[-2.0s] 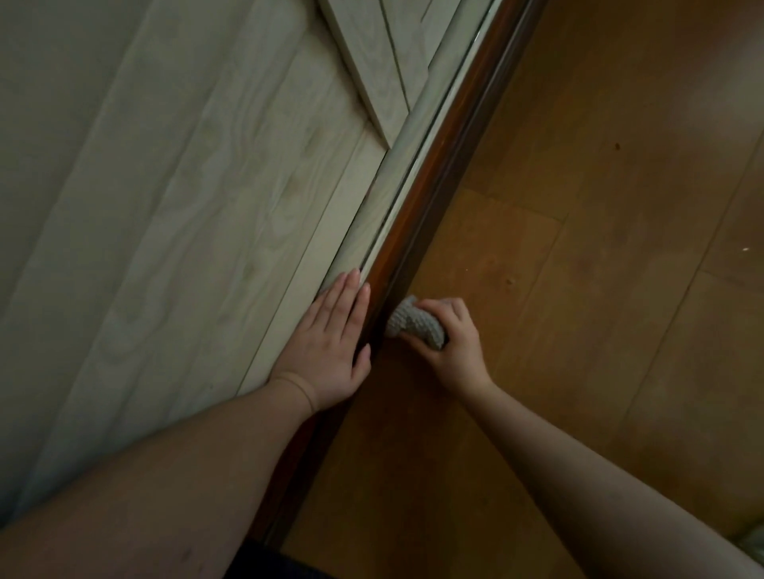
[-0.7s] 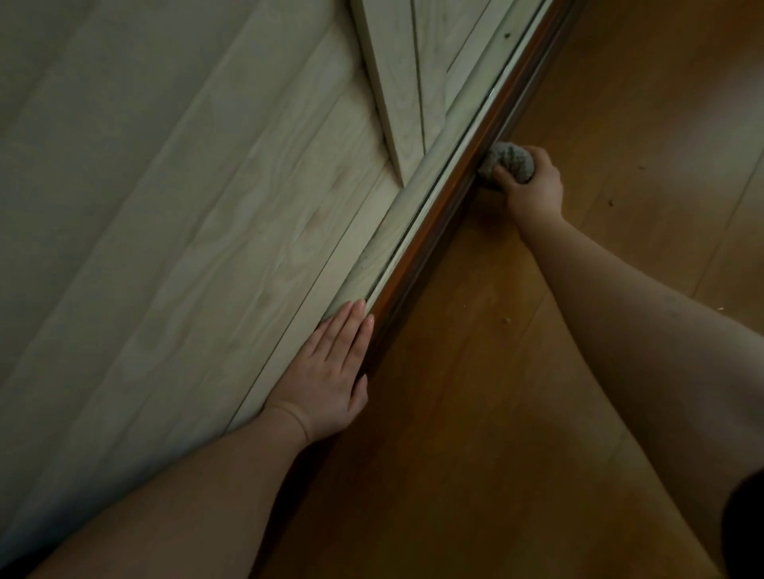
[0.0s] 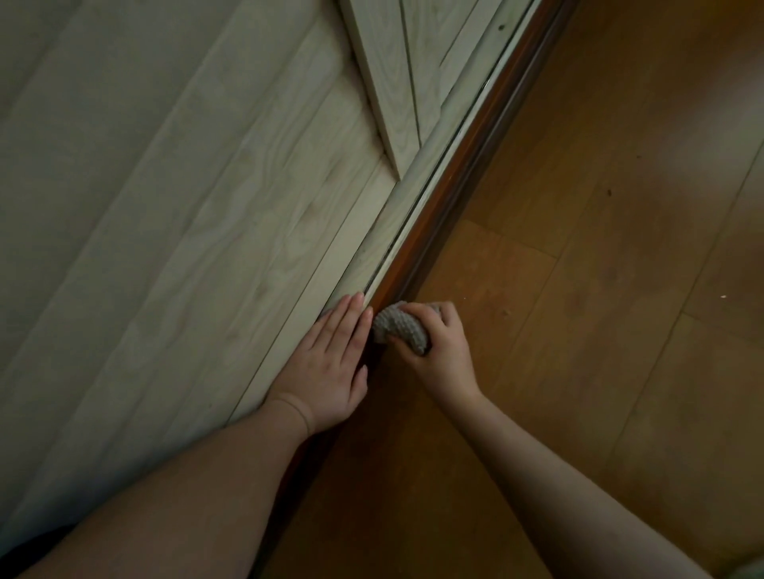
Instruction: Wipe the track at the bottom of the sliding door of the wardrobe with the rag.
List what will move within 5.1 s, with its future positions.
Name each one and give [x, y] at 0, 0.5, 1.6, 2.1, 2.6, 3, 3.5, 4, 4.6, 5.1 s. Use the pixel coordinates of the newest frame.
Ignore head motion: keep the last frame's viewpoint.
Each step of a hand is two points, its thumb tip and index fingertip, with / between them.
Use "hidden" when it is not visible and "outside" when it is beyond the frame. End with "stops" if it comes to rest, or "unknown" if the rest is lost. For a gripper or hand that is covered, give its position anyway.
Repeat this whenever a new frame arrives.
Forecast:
gray rag: [401, 327] [466, 203] [546, 264] [551, 270] [547, 189] [547, 191] [550, 183] [566, 170] [516, 148] [527, 121]
left hand: [367, 363]/[363, 307] [367, 360]/[364, 306] [368, 356]/[360, 308] [495, 169]/[497, 103] [496, 145]/[487, 93] [492, 148]/[490, 96] [494, 144]/[493, 87] [501, 135]/[496, 79] [499, 140]/[490, 92] [497, 137]/[490, 90]
right hand: [392, 341]/[400, 305] [454, 215]/[462, 186] [535, 273]/[547, 245] [538, 290]/[559, 254] [540, 205]/[553, 173] [541, 217]/[556, 173] [543, 205]/[558, 165] [553, 183]/[566, 158] [509, 163]/[523, 127] [522, 136]/[534, 102]

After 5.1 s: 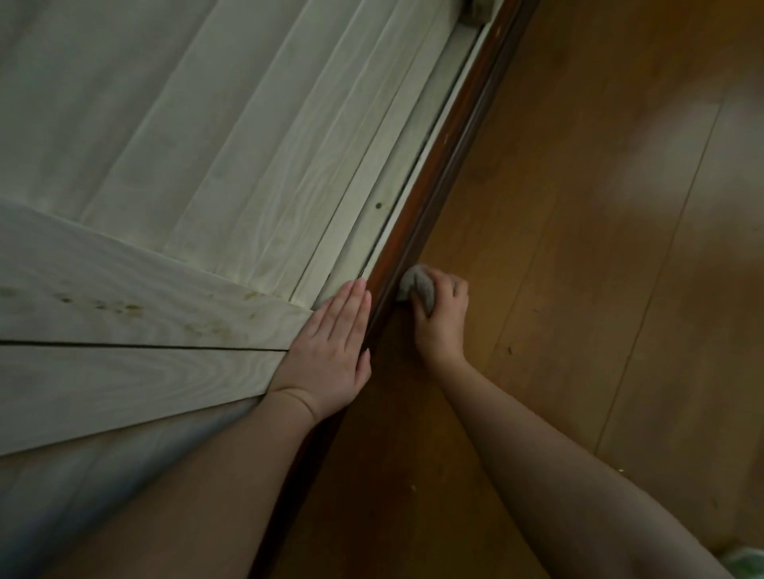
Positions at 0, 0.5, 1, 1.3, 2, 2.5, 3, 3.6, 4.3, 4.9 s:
gray rag: [417, 286] [454, 201] [449, 286] [405, 330] [402, 320] [461, 185] [468, 182] [418, 304] [411, 303] [410, 307]
right hand: [413, 301]/[422, 269] [454, 210]/[463, 189] [440, 294]/[451, 268] [397, 341]/[402, 311] [394, 328]/[397, 300] [457, 192]/[463, 173] [456, 199]/[474, 170] [408, 323]/[419, 281] [397, 319]/[410, 291] [397, 323]/[412, 296]

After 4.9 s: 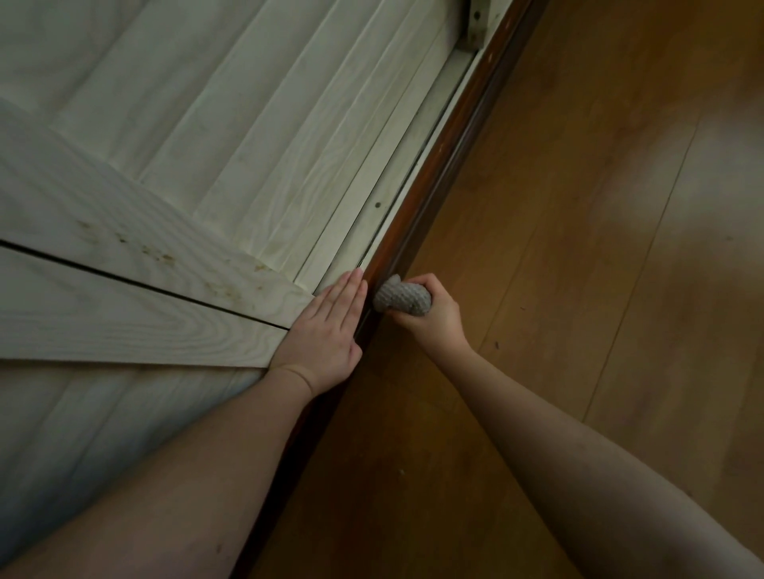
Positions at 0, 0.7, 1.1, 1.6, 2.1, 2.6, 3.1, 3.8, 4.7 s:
gray rag: [402, 297] [404, 282] [452, 188] [479, 163] [391, 324] [442, 214] [515, 256] [546, 241] [541, 168]
left hand: [356, 335]/[360, 279] [358, 331]/[360, 278] [357, 332]/[358, 281] [357, 330]/[357, 280] [356, 331]/[357, 282] [356, 333]/[356, 281] [379, 326]/[386, 273] [460, 163]/[446, 106] [452, 167]/[443, 117]
right hand: [390, 312]/[404, 288] [395, 294]/[402, 267] [442, 199]/[448, 177] [468, 169]/[480, 154] [382, 341]/[385, 306] [437, 225]/[442, 201] [502, 263]/[515, 240] [534, 251]/[549, 222] [523, 175]/[536, 150]

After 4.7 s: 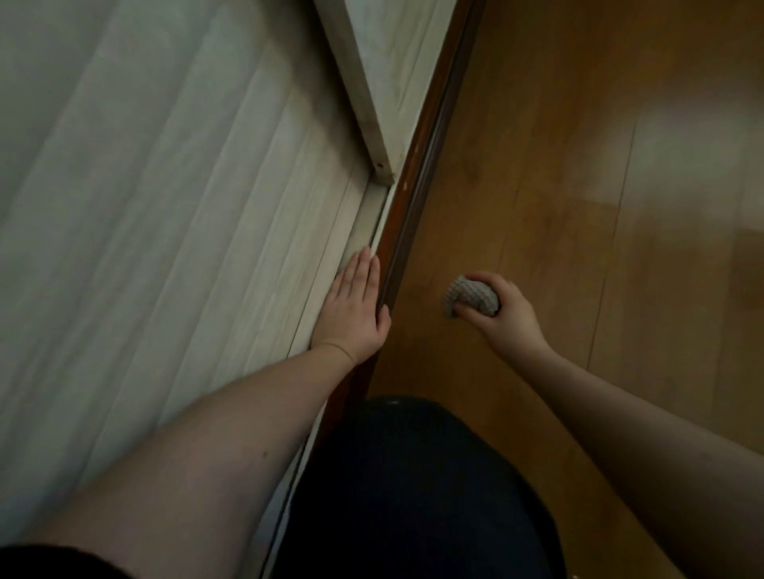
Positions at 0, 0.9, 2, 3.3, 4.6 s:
gray rag: [472, 296] [426, 300] [432, 212] [413, 267] [422, 249]
right hand: [456, 306]/[465, 277] [421, 309]/[422, 281] [422, 220]/[426, 201] [410, 277]/[410, 249] [416, 263]/[413, 233]

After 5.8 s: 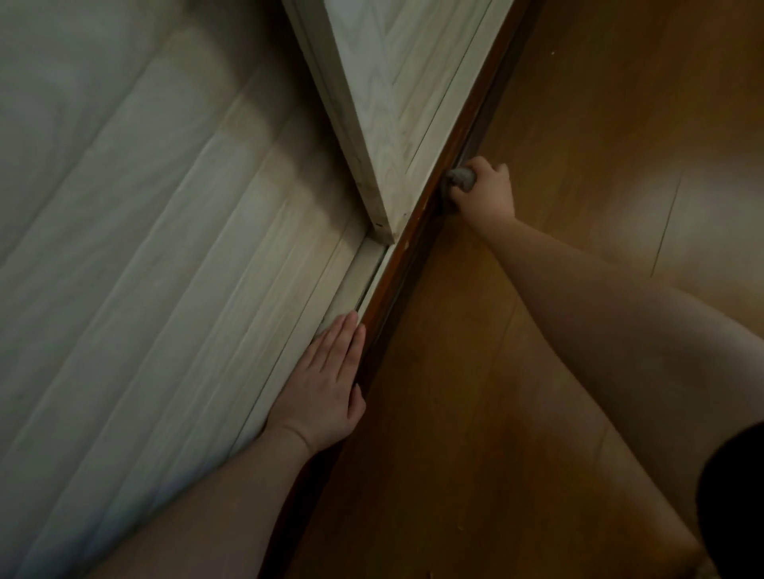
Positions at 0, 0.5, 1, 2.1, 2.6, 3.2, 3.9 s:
gray rag: [458, 181] [482, 247] [545, 234] [553, 130] [483, 223] [483, 223] [447, 234]
left hand: [361, 383]/[354, 326] [362, 374]/[354, 324] [412, 321]/[425, 273] [408, 271]/[411, 226] [414, 281]/[415, 230] [457, 205]/[466, 141] [422, 237]/[440, 162]
right hand: [454, 187]/[460, 170] [470, 252]/[479, 234] [529, 246]/[534, 220] [533, 157]/[543, 111] [472, 233]/[480, 209] [475, 233]/[483, 210] [438, 248]/[442, 220]

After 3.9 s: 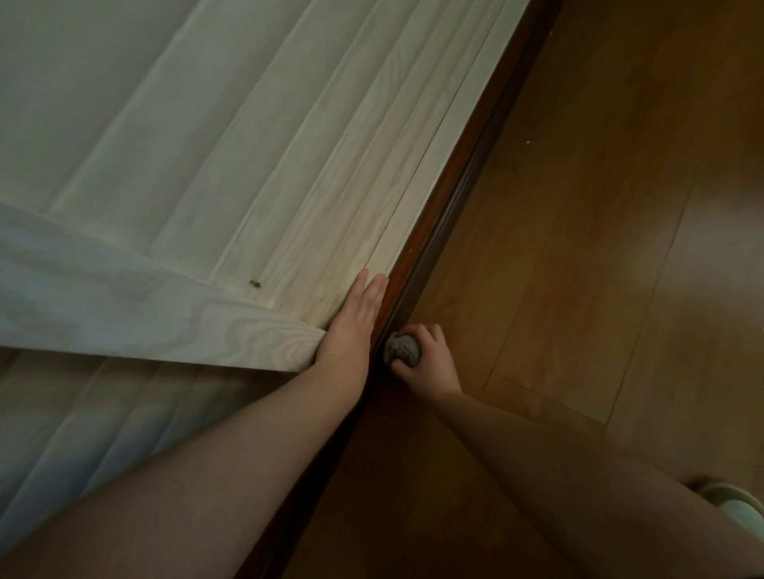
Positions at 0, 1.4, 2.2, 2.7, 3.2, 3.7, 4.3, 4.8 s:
gray rag: [401, 349] [401, 340] [471, 192] [405, 318] [424, 268] [461, 196] [481, 163] [523, 213]
left hand: [369, 360]/[387, 288] [365, 341]/[384, 285] [370, 350]/[384, 294] [371, 342]/[388, 295] [377, 344]/[390, 296] [374, 354]/[391, 306] [359, 352]/[377, 300] [374, 351]/[377, 294]
right hand: [391, 362]/[396, 335] [392, 349]/[394, 321] [469, 202]/[476, 179] [396, 334]/[397, 301] [411, 280]/[418, 254] [452, 201]/[457, 181] [478, 177]/[477, 153] [517, 227]/[520, 198]

